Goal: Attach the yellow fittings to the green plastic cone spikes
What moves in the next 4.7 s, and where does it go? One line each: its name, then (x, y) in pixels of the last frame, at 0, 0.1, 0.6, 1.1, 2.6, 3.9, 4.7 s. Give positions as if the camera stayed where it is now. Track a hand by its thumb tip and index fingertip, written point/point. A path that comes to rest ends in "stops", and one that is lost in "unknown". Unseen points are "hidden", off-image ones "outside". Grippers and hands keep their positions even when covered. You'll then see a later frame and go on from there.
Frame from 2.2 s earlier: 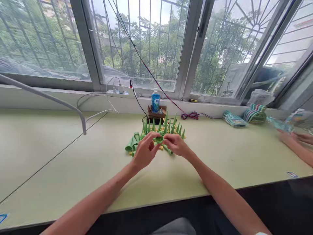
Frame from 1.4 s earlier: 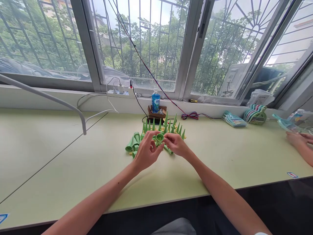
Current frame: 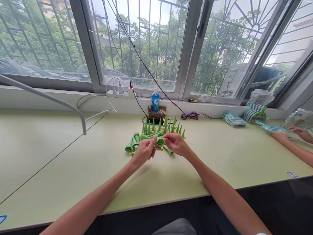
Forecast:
left hand: (158, 136)/(158, 152) (158, 137)/(155, 152) (159, 139)/(156, 148) (160, 140)/(158, 148) (162, 141)/(158, 143) (160, 138)/(156, 146) (156, 133)/(155, 152)

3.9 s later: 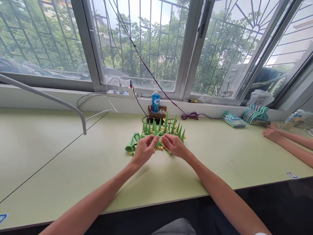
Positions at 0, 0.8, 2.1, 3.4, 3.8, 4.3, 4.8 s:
left hand: (160, 138)/(156, 146) (156, 133)/(155, 151) (161, 139)/(158, 150) (160, 144)/(154, 146) (163, 143)/(155, 143) (157, 134)/(153, 144) (157, 134)/(159, 150)

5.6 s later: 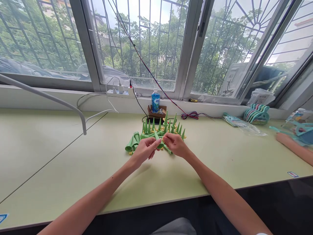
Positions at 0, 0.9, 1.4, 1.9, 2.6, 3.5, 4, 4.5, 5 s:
left hand: (162, 142)/(155, 149) (161, 143)/(161, 143) (160, 142)/(162, 139) (159, 135)/(158, 148) (163, 143)/(159, 143) (163, 143)/(159, 143) (160, 144)/(159, 142) (159, 143)/(156, 140) (159, 140)/(158, 137)
right hand: (164, 138)/(167, 144) (164, 137)/(168, 144) (163, 136)/(166, 143) (166, 134)/(167, 141) (164, 137)/(167, 144) (164, 137)/(166, 143) (164, 138)/(165, 145) (163, 138)/(163, 142) (166, 136)/(164, 138)

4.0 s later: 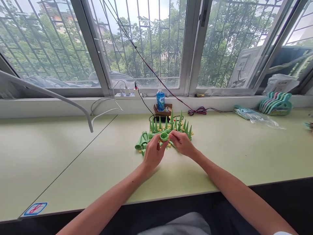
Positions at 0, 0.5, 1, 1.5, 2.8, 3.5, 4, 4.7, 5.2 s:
green plastic cone spike: (164, 137) (161, 136) (165, 134) (166, 133) (168, 134) (167, 133) (167, 136) (168, 140) (171, 142)
left hand: (167, 141)/(166, 139) (165, 140)/(162, 137) (166, 137)/(164, 135) (159, 131)/(167, 144) (169, 135)/(168, 139) (170, 138)/(169, 135) (168, 139)/(169, 135) (166, 132)/(170, 141) (169, 136)/(168, 143)
right hand: (170, 135)/(172, 141) (169, 135)/(169, 139) (171, 133)/(170, 135) (174, 133)/(172, 136) (173, 133)/(174, 139) (173, 133)/(176, 140) (171, 133)/(176, 140) (172, 133)/(174, 139) (172, 133)/(177, 140)

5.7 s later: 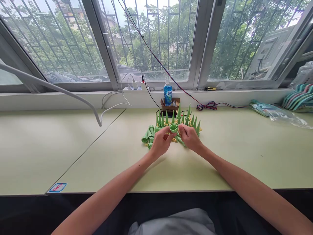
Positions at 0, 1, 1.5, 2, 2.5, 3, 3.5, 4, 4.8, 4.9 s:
green plastic cone spike: (174, 131) (177, 140) (176, 139) (172, 140) (173, 149) (170, 152) (170, 149) stops
left hand: (177, 134)/(175, 135) (176, 131)/(172, 140) (176, 130)/(174, 137) (177, 131)/(178, 132) (181, 139)/(176, 138) (174, 140)/(173, 138) (172, 131)/(171, 133) stops
right hand: (179, 126)/(182, 135) (177, 128)/(182, 135) (177, 127)/(182, 135) (174, 129)/(182, 137) (182, 123)/(184, 133) (178, 126)/(186, 133) (175, 135)/(177, 136) (176, 140)/(175, 140) (175, 136)/(176, 138) (175, 134)/(176, 136)

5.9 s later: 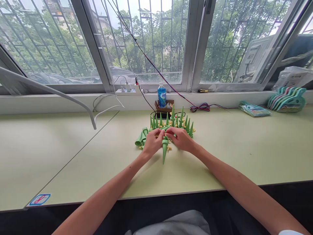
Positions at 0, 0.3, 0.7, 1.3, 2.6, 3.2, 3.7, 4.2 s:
green plastic cone spike: (165, 149) (165, 150) (165, 150) (165, 151) (161, 143) stops
left hand: (166, 131)/(163, 138) (166, 130)/(164, 137) (166, 131)/(164, 137) (167, 138)/(167, 141) (163, 131)/(162, 132) stops

